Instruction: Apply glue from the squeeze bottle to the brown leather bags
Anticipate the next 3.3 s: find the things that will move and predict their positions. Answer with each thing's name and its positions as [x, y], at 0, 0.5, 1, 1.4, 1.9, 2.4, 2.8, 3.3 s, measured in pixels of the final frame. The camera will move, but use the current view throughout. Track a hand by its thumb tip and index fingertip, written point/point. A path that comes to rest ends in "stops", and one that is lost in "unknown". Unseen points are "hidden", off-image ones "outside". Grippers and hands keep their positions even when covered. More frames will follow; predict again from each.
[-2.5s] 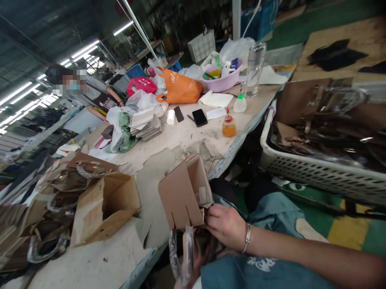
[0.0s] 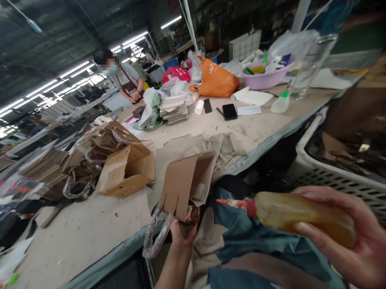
amber glue squeeze bottle with red nozzle: [296, 215] [255, 211] [260, 207] [267, 209] [267, 201] [266, 198] [257, 202] [255, 206]
right hand: [297, 220]/[307, 197] [257, 223]/[261, 203] [256, 225]/[257, 206] [255, 229]/[254, 210] [255, 228]/[256, 208] [255, 214]/[261, 198] [251, 221]/[253, 204] [252, 227]/[254, 209]

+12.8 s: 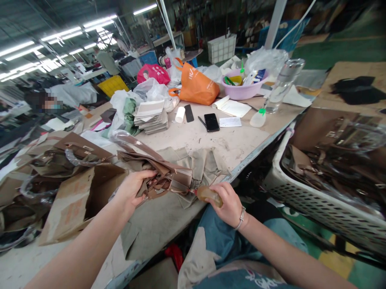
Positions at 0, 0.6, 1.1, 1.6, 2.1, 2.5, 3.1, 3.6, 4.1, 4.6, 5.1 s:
amber glue squeeze bottle with red nozzle: [208, 195] [209, 189] [207, 193] [208, 188] [210, 183] [210, 178] [212, 179] [215, 177] [221, 166] [223, 162] [225, 162]
brown leather handbag with plastic-wrapped handles: [164, 175] hidden hidden hidden [167, 165] [169, 164] [169, 163] [170, 164] [171, 163] [173, 163] [174, 163]
right hand: [209, 199]/[209, 190] [214, 192]/[210, 185] [214, 196]/[207, 192] [218, 192]/[209, 190] [220, 188]/[212, 184] [222, 183]/[213, 180] [220, 183]/[214, 178] [216, 177]/[219, 172] [224, 169]/[228, 163] [225, 164]/[231, 157] [227, 164]/[234, 158]

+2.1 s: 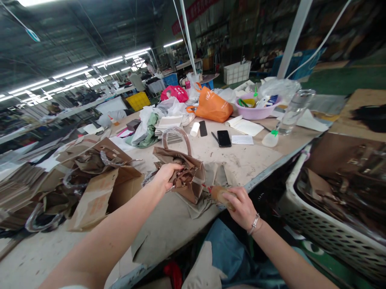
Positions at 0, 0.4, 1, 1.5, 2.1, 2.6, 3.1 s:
amber glue squeeze bottle with red nozzle: [220, 195] [220, 190] [222, 191] [225, 190] [231, 180] [234, 176] [236, 177]
right hand: [229, 201]/[222, 196] [231, 197]/[223, 192] [230, 197]/[224, 190] [226, 191]/[229, 185] [234, 183]/[239, 177] [236, 178]/[242, 172] [237, 179]/[244, 174]

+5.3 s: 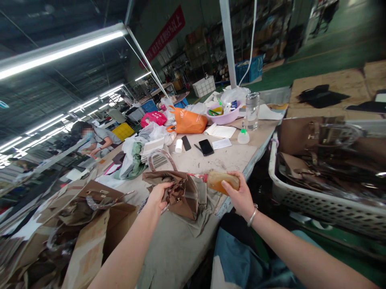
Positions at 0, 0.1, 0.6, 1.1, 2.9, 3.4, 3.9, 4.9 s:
amber glue squeeze bottle with red nozzle: [221, 181] [226, 182] [245, 179] [220, 194] hidden hidden [225, 172] [225, 172]
brown leather handbag with plastic-wrapped handles: [177, 192] [177, 191] [174, 193] [173, 194] [156, 199] [165, 203] [183, 210] [188, 215]
left hand: [175, 184]/[178, 181] [175, 184]/[178, 181] [173, 186]/[174, 184] [172, 186]/[174, 184] [156, 202]/[152, 201] [164, 235]/[164, 223] [187, 238]/[188, 230] outside
right hand: [224, 181]/[229, 174] [230, 181]/[234, 176] [249, 180]/[241, 181] [219, 198]/[221, 188] unknown

